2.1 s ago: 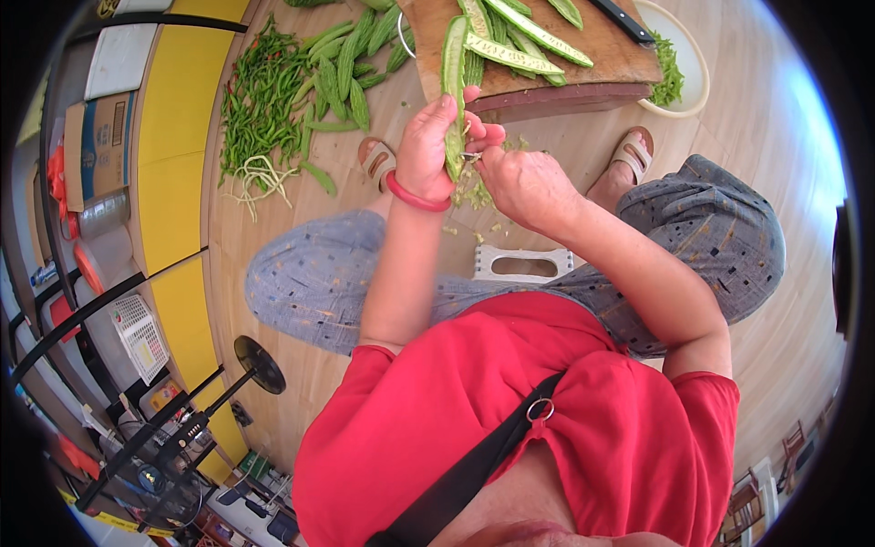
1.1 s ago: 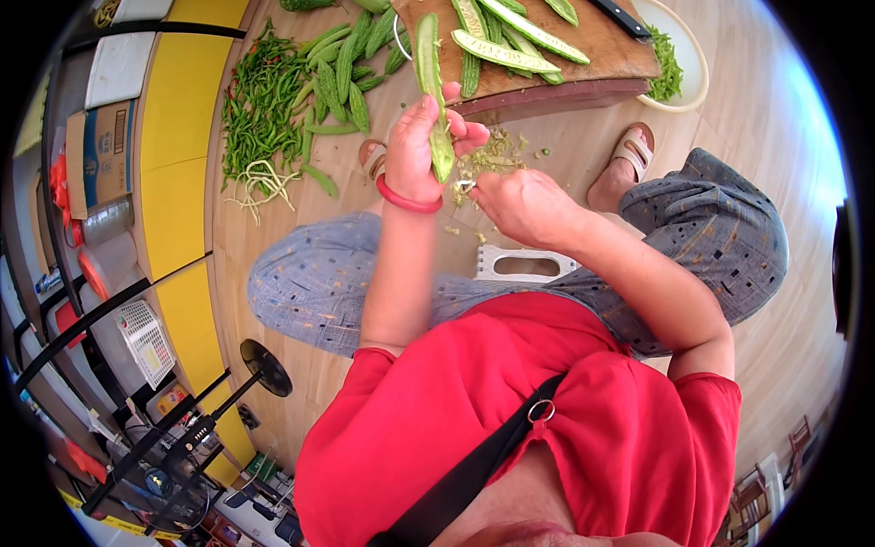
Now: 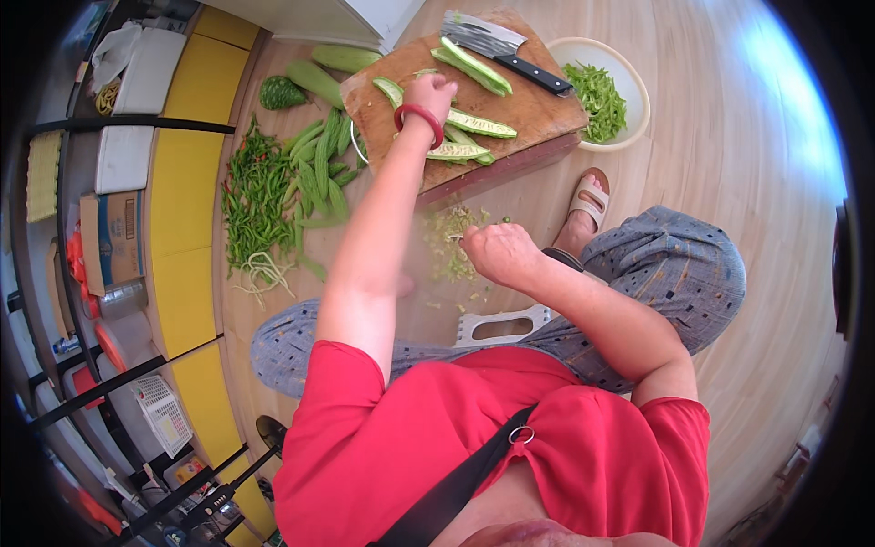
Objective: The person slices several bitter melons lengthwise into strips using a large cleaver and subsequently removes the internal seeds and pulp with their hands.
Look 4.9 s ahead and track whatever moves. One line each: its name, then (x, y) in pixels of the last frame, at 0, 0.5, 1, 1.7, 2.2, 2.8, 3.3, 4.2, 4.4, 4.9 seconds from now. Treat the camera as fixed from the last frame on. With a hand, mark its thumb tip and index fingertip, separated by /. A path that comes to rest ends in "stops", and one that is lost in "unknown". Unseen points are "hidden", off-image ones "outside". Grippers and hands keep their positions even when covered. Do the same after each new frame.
long curved bitter melon half: (472, 123) (471, 120) (455, 159) (415, 259) (414, 263) (418, 269) (424, 267) (419, 266) stops
metal ladle: (458, 238) (460, 233) (493, 153) (452, 192) (444, 228) (442, 233) (443, 259) (438, 254) (441, 259) (439, 266)
left hand: (455, 84)/(442, 79) (456, 116)/(418, 87) (446, 143)/(446, 128) (419, 223)/(440, 208) (418, 223)/(441, 217) (417, 221)/(442, 221) (426, 223)/(447, 223) (423, 229)/(453, 227) stops
right hand: (479, 248)/(482, 249) (482, 244)/(484, 244) (491, 170)/(512, 173) (464, 207)/(471, 201) (457, 249)/(468, 238) (460, 242)/(463, 240) (462, 261)/(461, 253) (458, 262)/(466, 257) (463, 265)/(466, 261) (462, 271)/(463, 266)

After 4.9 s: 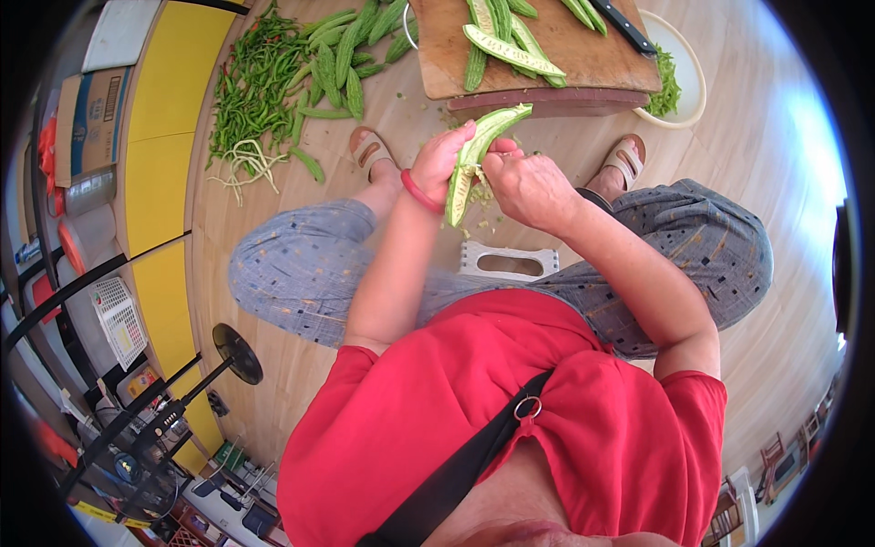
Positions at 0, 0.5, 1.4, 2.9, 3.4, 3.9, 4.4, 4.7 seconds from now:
long curved bitter melon half: (470, 155) (477, 146) (489, 125) (481, 121) (468, 104) (467, 107) (429, 81) (512, 33)
metal ladle: (480, 170) (492, 138) (487, 142) (467, 179) (454, 190) (459, 170) (464, 180) (484, 167)
left hand: (474, 125)/(508, 134) (470, 118)/(494, 108) (467, 123)/(494, 111) (457, 121)/(492, 138) (444, 108)/(477, 111) (439, 108)/(473, 110) (412, 86)/(436, 84) (501, 29)/(512, 31)
right hand: (504, 180)/(506, 176) (497, 151)/(508, 152) (503, 161)/(513, 158) (490, 189)/(494, 183) (482, 190)/(477, 177) (485, 190)/(485, 184) (492, 196)/(494, 192) (510, 182)/(512, 183)

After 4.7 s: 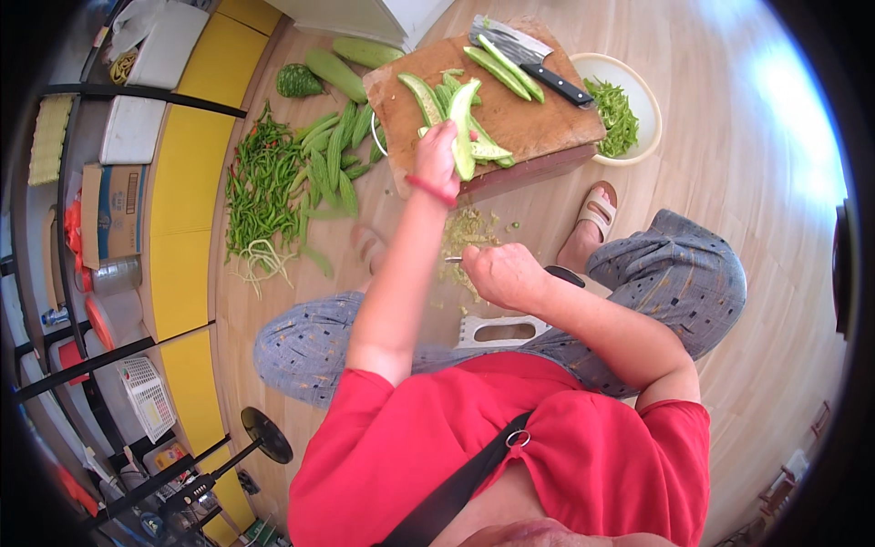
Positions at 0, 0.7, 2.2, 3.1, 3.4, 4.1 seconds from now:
long curved bitter melon half: (461, 127) (493, 88) stops
short bitter melon half: (454, 85) (469, 96) (426, 241) (440, 240) (440, 244) (416, 241)
metal ladle: (455, 258) (463, 244) (448, 219) (452, 242) (450, 244) (449, 226)
left hand: (452, 124)/(463, 122) (460, 101)/(462, 88) (415, 220)/(449, 213) (432, 223)/(454, 224) (434, 227)/(456, 232) (405, 213)/(431, 211)
right hand: (480, 268)/(483, 268) (486, 255)/(488, 255) (468, 236)/(476, 234) (458, 253)/(474, 252) (450, 260)/(474, 253) (473, 238)/(480, 235)

